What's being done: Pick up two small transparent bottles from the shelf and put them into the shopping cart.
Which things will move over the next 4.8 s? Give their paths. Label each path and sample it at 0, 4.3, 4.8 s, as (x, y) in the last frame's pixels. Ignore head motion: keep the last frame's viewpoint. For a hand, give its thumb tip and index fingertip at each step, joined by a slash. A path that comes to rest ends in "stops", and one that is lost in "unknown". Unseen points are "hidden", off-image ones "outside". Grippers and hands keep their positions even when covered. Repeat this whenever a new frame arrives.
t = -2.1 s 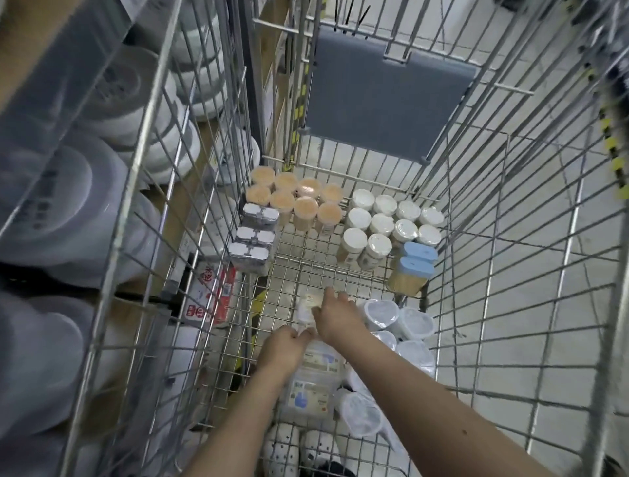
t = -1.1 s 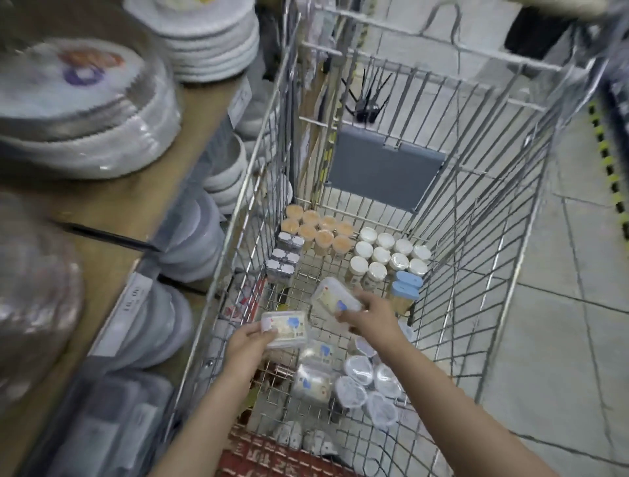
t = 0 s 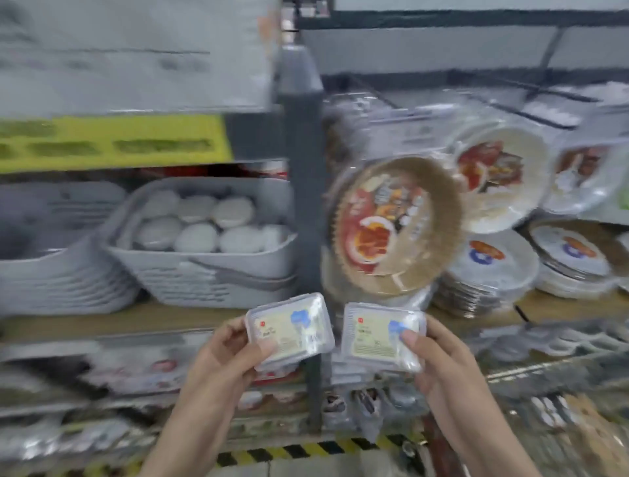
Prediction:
right hand: (398, 343)/(385, 327) (44, 241)/(45, 236) (22, 213)/(33, 211)

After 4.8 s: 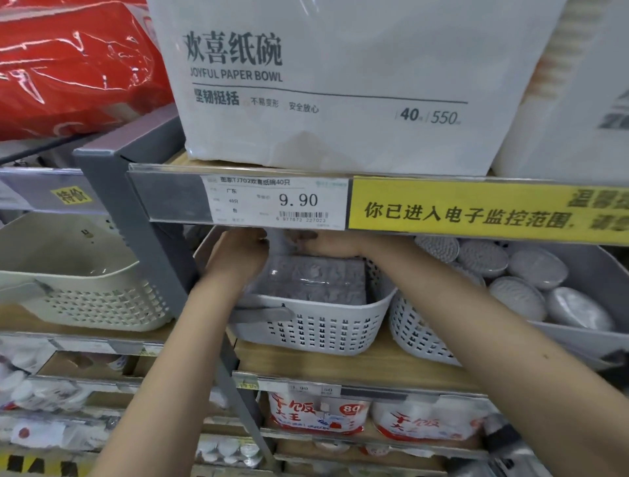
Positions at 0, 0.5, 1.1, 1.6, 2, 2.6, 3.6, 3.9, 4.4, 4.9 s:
left hand: (255, 241)/(260, 243) (413, 322)/(419, 291) outside outside outside outside outside outside outside outside
right hand: (301, 241)/(297, 237) (511, 351)/(498, 323) outside outside outside outside outside outside outside outside

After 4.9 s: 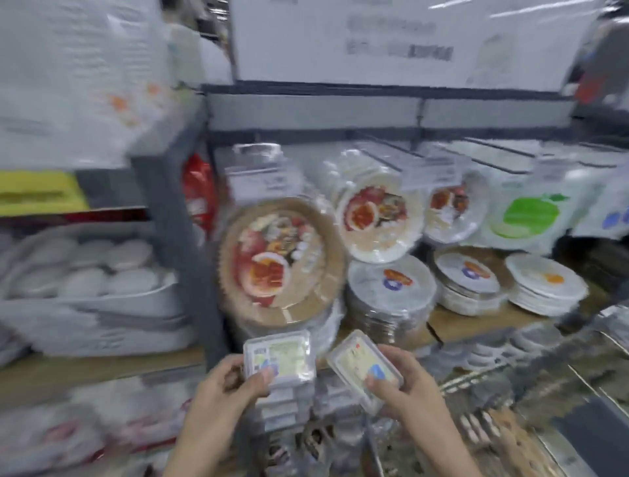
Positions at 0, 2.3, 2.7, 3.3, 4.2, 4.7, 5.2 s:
clear flat box with yellow label: (364, 370) hidden hidden outside outside hidden hidden
left hand: (270, 378)/(260, 373) outside outside outside outside outside outside

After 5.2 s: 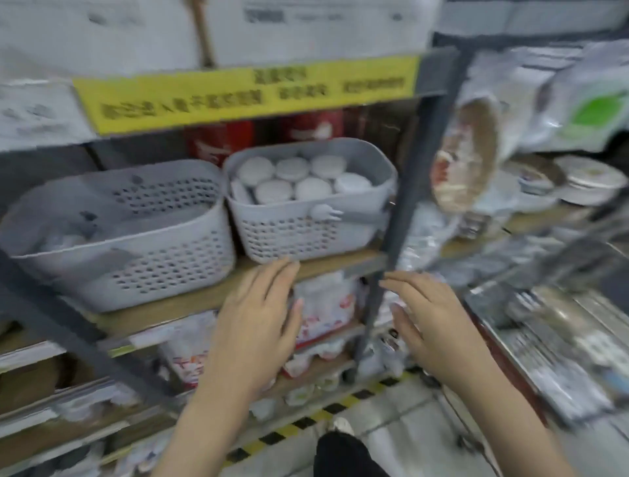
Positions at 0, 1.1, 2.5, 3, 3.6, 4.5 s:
translucent heart-shaped bottle: hidden outside (551, 385) (545, 366) (595, 282) (556, 328)
translucent heart-shaped bottle: hidden outside (570, 403) (562, 390) outside (628, 322)
left hand: (310, 305)/(306, 273) (571, 360)/(567, 351) (543, 397)/(544, 384) (537, 379)/(533, 366) (588, 302)/(584, 284) (533, 312)/(495, 301)
right hand: (405, 317)/(392, 297) outside (546, 413)/(579, 423) (543, 392)/(553, 398) (610, 338)/outside (625, 321)/(576, 298)

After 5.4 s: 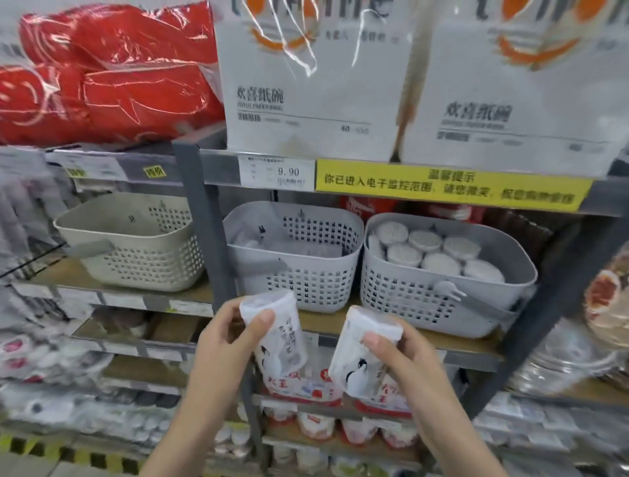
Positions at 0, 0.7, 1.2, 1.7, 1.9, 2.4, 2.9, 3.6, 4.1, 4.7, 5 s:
translucent heart-shaped bottle: (274, 332) (300, 224) (299, 226) (305, 227) (309, 227) (309, 226) (295, 213) hidden hidden hidden hidden
translucent heart-shaped bottle: (364, 351) (338, 224) (331, 226) (334, 228) (333, 229) (333, 228) (322, 220) hidden hidden hidden hidden
left hand: (276, 302)/(273, 298) (311, 215)/(300, 207) (315, 220)/(305, 210) (305, 233)/(293, 224) (309, 232)/(298, 222) (308, 230)/(295, 221) (300, 243)/(303, 221) outside outside outside outside
right hand: (365, 333)/(362, 311) (331, 220)/(337, 207) (328, 227)/(339, 219) (338, 230)/(348, 209) (338, 230)/(347, 210) (340, 229)/(348, 212) (348, 257)/(351, 240) outside outside outside outside

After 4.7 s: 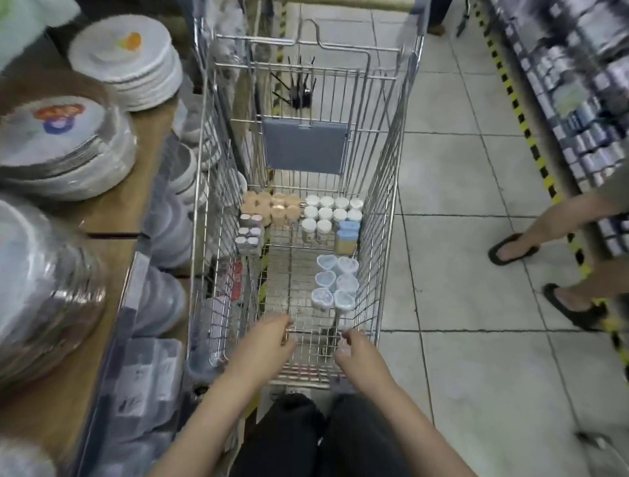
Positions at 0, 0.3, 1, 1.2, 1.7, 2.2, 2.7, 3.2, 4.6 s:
translucent heart-shaped bottle: (321, 299) (321, 299) (321, 300) (320, 307) (294, 290) (230, 297) (113, 406) outside hidden
translucent heart-shaped bottle: (344, 302) (344, 302) (339, 302) (336, 306) (328, 299) (300, 296) (298, 302) outside hidden
left hand: (297, 330)/(296, 314) (312, 311)/(311, 297) (321, 307)/(319, 287) (319, 314)/(319, 292) (301, 298)/(293, 279) (231, 303)/(224, 285) (107, 418)/(81, 388) outside unknown
right hand: (334, 349)/(339, 329) (333, 321)/(345, 303) (336, 311)/(346, 296) (334, 314)/(343, 295) (319, 310)/(329, 293) (296, 305)/(304, 285) (297, 303)/(281, 271) outside unknown

